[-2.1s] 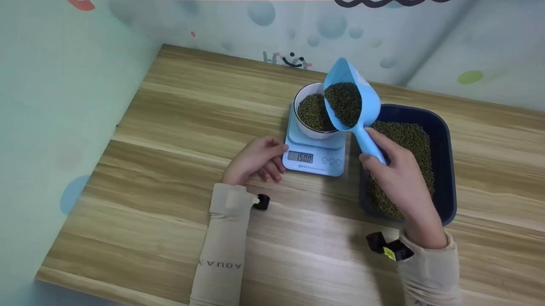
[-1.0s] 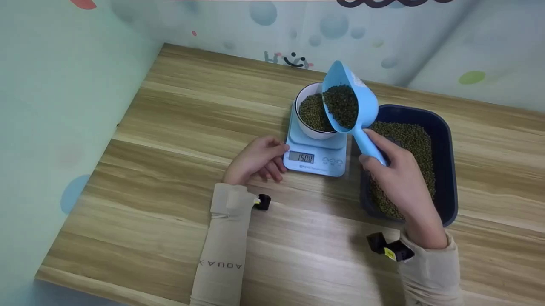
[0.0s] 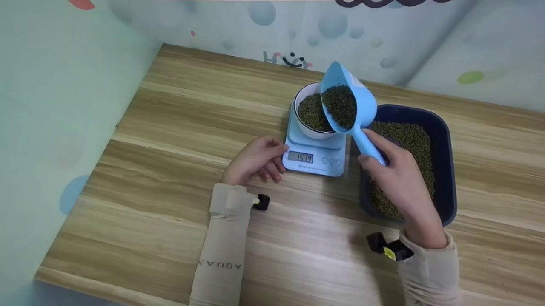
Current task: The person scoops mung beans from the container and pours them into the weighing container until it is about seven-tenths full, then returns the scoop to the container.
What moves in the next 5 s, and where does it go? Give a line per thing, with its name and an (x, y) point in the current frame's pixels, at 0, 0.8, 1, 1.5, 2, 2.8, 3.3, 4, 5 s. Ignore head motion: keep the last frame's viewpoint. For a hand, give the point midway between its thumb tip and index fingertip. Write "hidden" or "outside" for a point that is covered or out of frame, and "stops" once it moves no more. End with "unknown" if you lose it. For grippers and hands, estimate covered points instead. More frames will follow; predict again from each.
right hand: (360, 135) (360, 135) (360, 135) (359, 135) (359, 135) (357, 132) (352, 131) stops

